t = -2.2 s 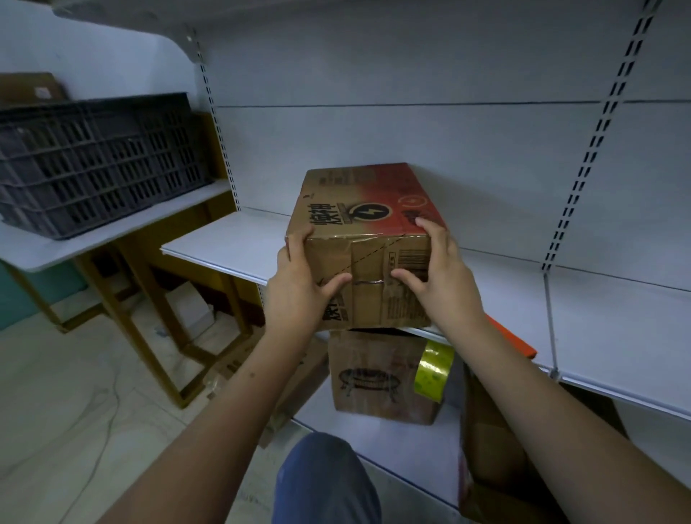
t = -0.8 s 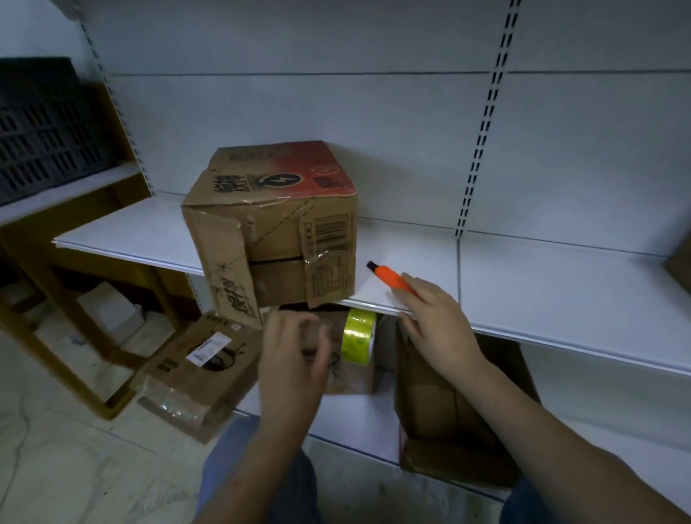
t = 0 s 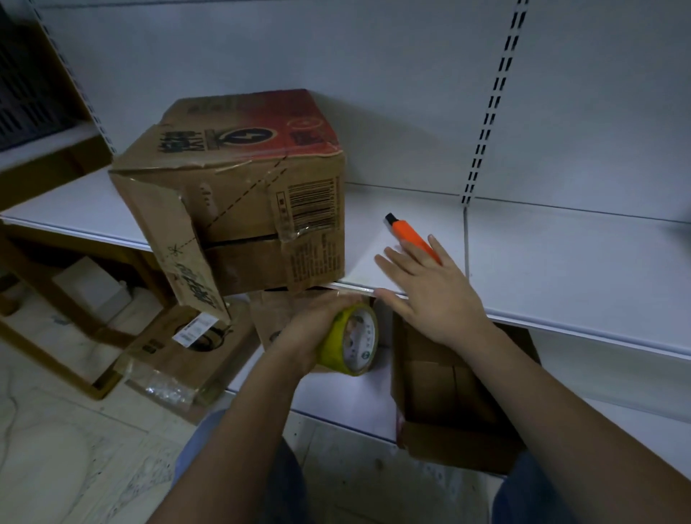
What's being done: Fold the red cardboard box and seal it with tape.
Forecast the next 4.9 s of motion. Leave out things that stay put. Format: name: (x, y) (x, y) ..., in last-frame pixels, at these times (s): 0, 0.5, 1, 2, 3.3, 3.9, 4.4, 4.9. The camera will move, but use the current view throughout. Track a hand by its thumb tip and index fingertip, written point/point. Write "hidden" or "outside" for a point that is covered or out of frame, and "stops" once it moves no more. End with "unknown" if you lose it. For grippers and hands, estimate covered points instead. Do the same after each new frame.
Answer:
yellow tape roll: (349, 338) (350, 334) (350, 329) (281, 382) (234, 260) (241, 226) (208, 252) (171, 251)
left hand: (359, 295)/(363, 300) (341, 294)/(326, 314) (358, 297)/(337, 306) (295, 320)/(306, 331) (239, 241)/(246, 252) (236, 280)/(224, 231) (179, 257)/(160, 236) (142, 264)/(113, 217)
right hand: (379, 286)/(382, 257) (379, 285)/(381, 255) (379, 285)/(382, 258) (290, 306)/(294, 307) (211, 158)/(210, 167) (308, 162)/(291, 159) (290, 222)/(281, 215) (306, 215)/(294, 214)

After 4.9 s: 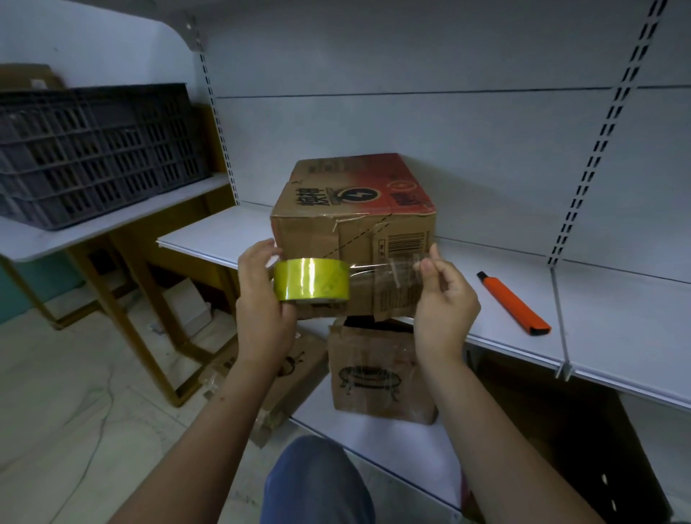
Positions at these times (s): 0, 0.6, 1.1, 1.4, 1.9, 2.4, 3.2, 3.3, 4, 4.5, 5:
red and brown cardboard box: (354, 236) (354, 236) (354, 236) (354, 236) (354, 236) (354, 236) (354, 236) (354, 236) (349, 232) (349, 221) (324, 213)
yellow tape roll: (311, 281) (298, 284) (288, 293) (292, 303) (329, 345) (319, 349) (248, 280) (246, 279) (251, 260) (323, 262) (331, 256)
orange utility knife: (514, 304) (514, 304) (514, 304) (514, 304) (514, 304) (514, 304) (514, 304) (514, 304) (514, 304) (514, 304) (531, 315)
left hand: (290, 288)/(281, 251) (284, 284)/(282, 268) (278, 297)/(275, 284) (284, 311)/(283, 284) (339, 370)/(320, 329) (331, 380)/(332, 335) (258, 298)/(237, 288) (254, 296)/(237, 285) (276, 263)/(263, 253) (346, 264)/(321, 265) (348, 253)/(330, 250)
right hand: (424, 263)/(415, 261) (441, 257)/(427, 258) (441, 258)/(429, 257) (442, 253)/(431, 255) (432, 211)/(424, 217) (448, 241)/(440, 240) (440, 260)/(432, 255) (435, 258)/(428, 251) (425, 242)/(422, 236) (386, 233)/(418, 216) (464, 274)/(493, 261)

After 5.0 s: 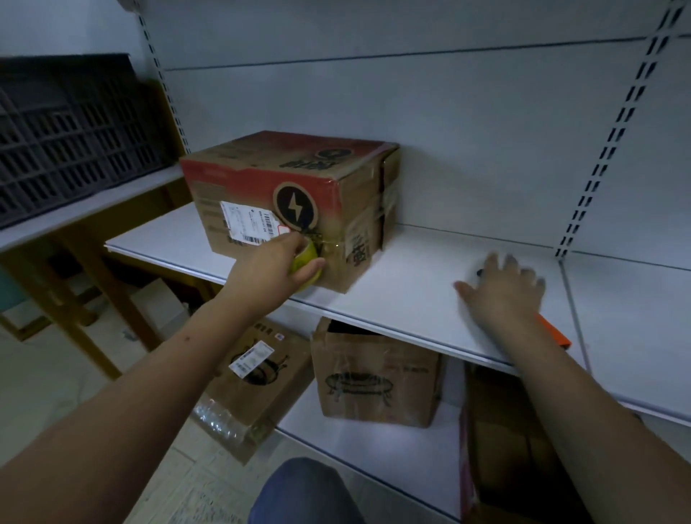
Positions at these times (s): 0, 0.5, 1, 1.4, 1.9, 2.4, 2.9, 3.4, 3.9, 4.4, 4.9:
yellow tape roll: (302, 261) (301, 268) (306, 271) (309, 283) (307, 278) (302, 282) (295, 296) (379, 341) (545, 456) (567, 455) (558, 444)
orange utility knife: (546, 327) (467, 296) (449, 245) (338, 255) (377, 300) (346, 272) (416, 284) (451, 307) (487, 316) stops
left hand: (322, 257)/(301, 254) (325, 270)/(289, 235) (329, 265)/(297, 239) (326, 268)/(310, 254) (321, 267)/(312, 259) (316, 273)/(307, 263) (309, 276)/(302, 271) (393, 323)/(397, 312) (628, 456)/(592, 423) (639, 436)/(615, 414) (614, 382)/(625, 424)
right hand: (462, 275)/(495, 257) (439, 242)/(464, 237) (437, 256)/(441, 261) (334, 269)/(344, 254) (374, 302)/(379, 296) (342, 283)/(349, 273) (409, 290)/(411, 278) (434, 303)/(427, 288) (630, 408)/(636, 417) (632, 387)/(641, 369) (629, 375)/(625, 355)

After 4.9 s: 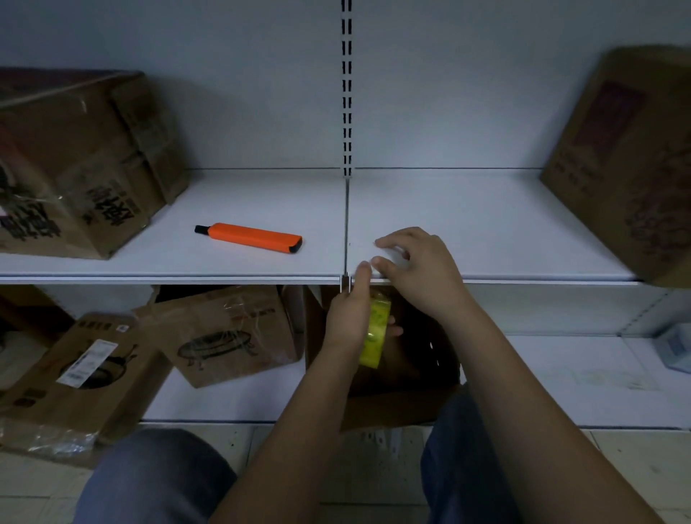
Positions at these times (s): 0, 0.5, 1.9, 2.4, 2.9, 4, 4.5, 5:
red and brown cardboard box: (70, 162) (70, 162) (21, 166) (11, 174) outside (2, 183) stops
yellow tape roll: (374, 332) (377, 311) (377, 311) (377, 311) (377, 311) (377, 311) (377, 311) (373, 318)
left hand: (367, 266)/(385, 296) (226, 302)/(236, 310) (31, 139)/(5, 111) outside outside outside outside (383, 285)/(342, 281)
right hand: (374, 257)/(375, 242) (356, 223)/(360, 208) (71, 207)/(82, 177) (58, 181)/(126, 110) (42, 200)/(80, 163) (33, 214)/(126, 189) (277, 221)/(294, 183) (402, 246)/(397, 223)

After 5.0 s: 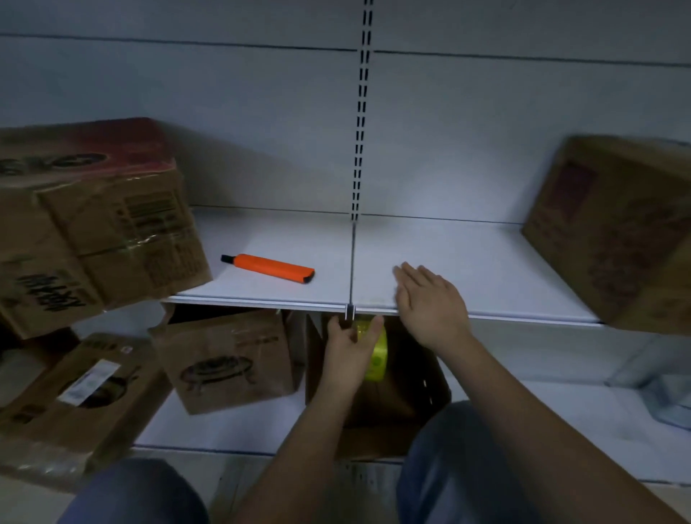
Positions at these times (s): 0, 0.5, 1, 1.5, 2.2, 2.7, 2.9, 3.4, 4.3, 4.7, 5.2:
red and brown cardboard box: (92, 221) (92, 221) (92, 221) (92, 221) (92, 221) (92, 221) (92, 221) (96, 184) (92, 162) stops
yellow tape roll: (371, 349) (336, 366) (224, 355) (76, 377) outside outside outside outside (184, 223) (190, 255) (196, 267)
orange utility knife: (269, 268) (269, 268) (269, 268) (269, 268) (269, 268) (269, 268) (269, 268) (269, 268) (314, 203) (244, 212) (333, 251)
left hand: (383, 314)/(348, 310) (356, 311)/(357, 326) (203, 305)/(218, 319) outside outside outside outside outside (177, 190)/(131, 171) (182, 209)/(150, 202) (184, 245)/(152, 203)
right hand: (400, 283)/(397, 263) (405, 286)/(399, 267) (188, 297)/(197, 276) outside (81, 135)/(74, 138) (205, 152)/(202, 152) (204, 169)/(199, 169) (198, 142)/(196, 131) (322, 219)/(327, 234) (249, 223)/(256, 214) (293, 236)/(299, 234)

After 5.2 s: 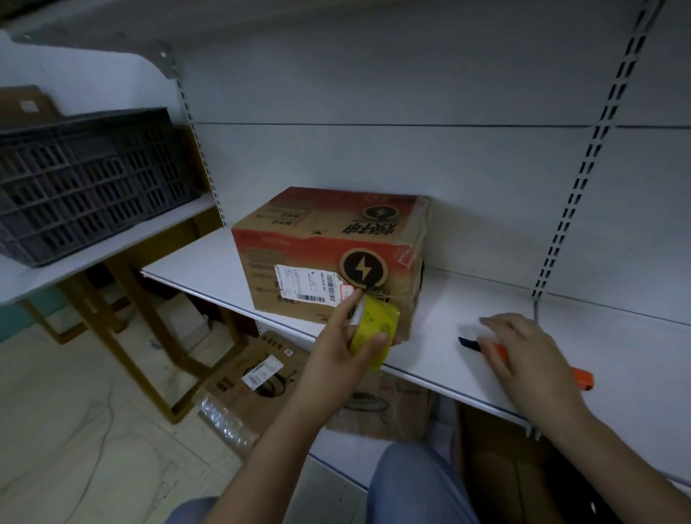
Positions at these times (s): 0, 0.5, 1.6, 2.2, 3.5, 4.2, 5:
red and brown cardboard box: (333, 259) (333, 259) (334, 258) (367, 263) (287, 213) (394, 250) (417, 246)
yellow tape roll: (373, 330) (373, 344) (507, 314) (497, 323) (427, 344) (510, 241) (415, 220)
left hand: (384, 335)/(362, 289) (392, 359)/(363, 296) (415, 236)/(407, 241) (387, 257)/(393, 248) (223, 229)/(245, 269) (328, 185)/(319, 204) (458, 197)/(412, 216)
right hand: (480, 334)/(481, 324) (392, 339)/(390, 324) (529, 279)/(528, 280) (521, 280)/(526, 285) (421, 268)/(426, 273) (508, 151)/(511, 162) (475, 156)/(497, 154)

